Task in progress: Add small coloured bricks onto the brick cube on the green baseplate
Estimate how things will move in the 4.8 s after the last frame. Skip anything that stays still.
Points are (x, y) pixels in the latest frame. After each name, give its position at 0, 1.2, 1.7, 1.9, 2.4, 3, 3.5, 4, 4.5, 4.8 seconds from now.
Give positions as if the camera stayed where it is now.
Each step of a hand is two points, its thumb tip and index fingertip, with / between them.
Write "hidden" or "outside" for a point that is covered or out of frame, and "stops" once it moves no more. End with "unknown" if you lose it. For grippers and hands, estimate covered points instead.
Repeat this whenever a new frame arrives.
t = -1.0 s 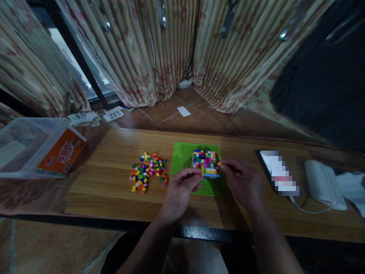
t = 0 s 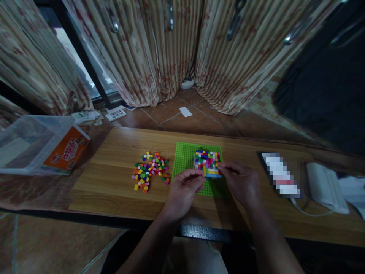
small orange brick: (168, 180) (168, 180) (168, 180) (168, 185) (193, 169) (199, 174) (218, 164) (213, 162) stops
small magenta brick: (167, 183) (167, 183) (176, 178) (180, 176) (190, 170) (197, 175) stops
right hand: (219, 166)/(217, 168) (173, 190)/(168, 186) (168, 185)/(169, 182) (170, 186)/(170, 187) (192, 171)/(192, 169) (199, 174)/(197, 174) (221, 166)/(219, 166) (215, 165)/(214, 165) stops

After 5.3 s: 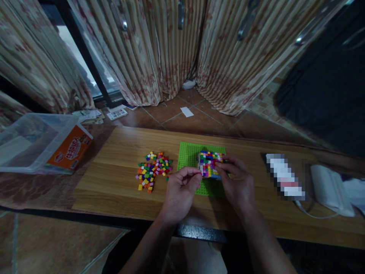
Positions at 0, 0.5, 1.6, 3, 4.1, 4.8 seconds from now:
right hand: (217, 166)/(213, 166) (230, 164)/(226, 161) (217, 161)/(222, 153) (224, 158)/(222, 155) (217, 162)/(220, 154) (209, 178)/(206, 171)

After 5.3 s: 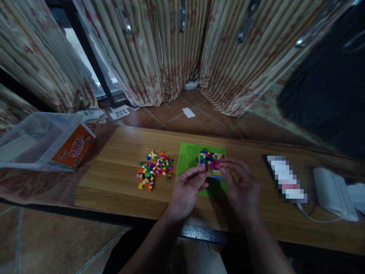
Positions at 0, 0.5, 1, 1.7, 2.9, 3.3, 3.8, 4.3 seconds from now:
right hand: (222, 169)/(218, 168) (223, 166)/(219, 164) (222, 166)/(218, 164) (223, 167)/(217, 166) (222, 166)/(218, 165) (221, 167)/(218, 167) (220, 164)/(220, 163) (224, 159)/(224, 157)

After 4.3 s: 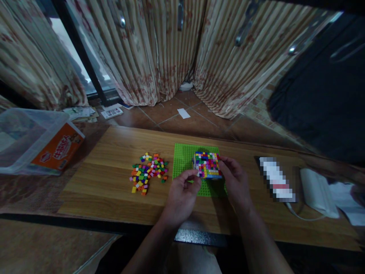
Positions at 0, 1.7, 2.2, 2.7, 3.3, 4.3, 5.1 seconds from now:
small red brick: hidden hidden hidden hidden (161, 159) (210, 166) hidden
left hand: (202, 179)/(200, 173) (208, 189)/(206, 181) (196, 174)/(195, 177) (170, 177)/(170, 204) (164, 170)/(166, 196) (198, 167)/(195, 160) (198, 169)/(196, 160)

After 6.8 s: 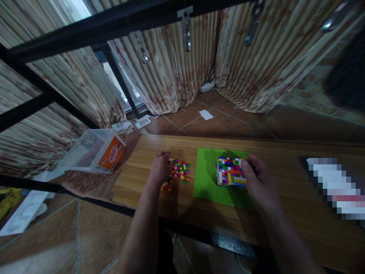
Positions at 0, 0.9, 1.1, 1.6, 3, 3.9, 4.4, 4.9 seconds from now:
small yellow brick: hidden (226, 170) (230, 170) (242, 165) hidden hidden hidden hidden
small yellow brick: hidden (222, 172) (223, 173) (209, 166) (210, 172) (214, 172) stops
left hand: (169, 162)/(175, 159) (224, 175)/(222, 168) (224, 175)/(222, 169) (213, 170)/(212, 163) (215, 177)/(218, 170) (222, 174)/(218, 170) (220, 172)/(218, 169) (218, 174)/(217, 170)
right hand: (243, 161)/(245, 156) (227, 174)/(225, 167) (232, 172)/(232, 167) (247, 168)/(242, 166) (234, 166)/(240, 156) (231, 167)/(235, 159) (240, 168)/(238, 162) (233, 169)/(234, 161)

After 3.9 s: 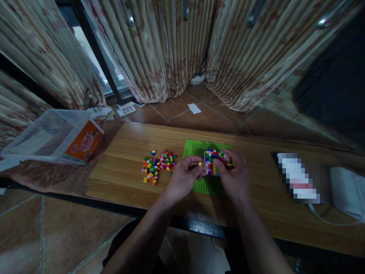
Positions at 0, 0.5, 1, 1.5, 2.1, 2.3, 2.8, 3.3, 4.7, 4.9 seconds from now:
small yellow brick: (200, 164) (201, 162) (200, 163) (204, 163) (205, 165) (206, 165) (221, 157) hidden hidden hidden
left hand: (208, 166)/(204, 162) (206, 164)/(204, 161) (204, 166)/(203, 162) (205, 164)/(206, 163) (206, 168)/(207, 159) (205, 168)/(207, 161) (200, 166)/(201, 161) (202, 168)/(204, 163) (202, 166)/(204, 160) (205, 169)/(207, 162)
right hand: (217, 159)/(221, 152) (225, 160)/(223, 154) (218, 161)/(219, 154) (219, 160)/(220, 154) (208, 167)/(205, 164) (208, 166)/(204, 165) (222, 162)/(219, 159) (213, 163)/(211, 164) (213, 169)/(211, 163) (206, 169)/(204, 164)

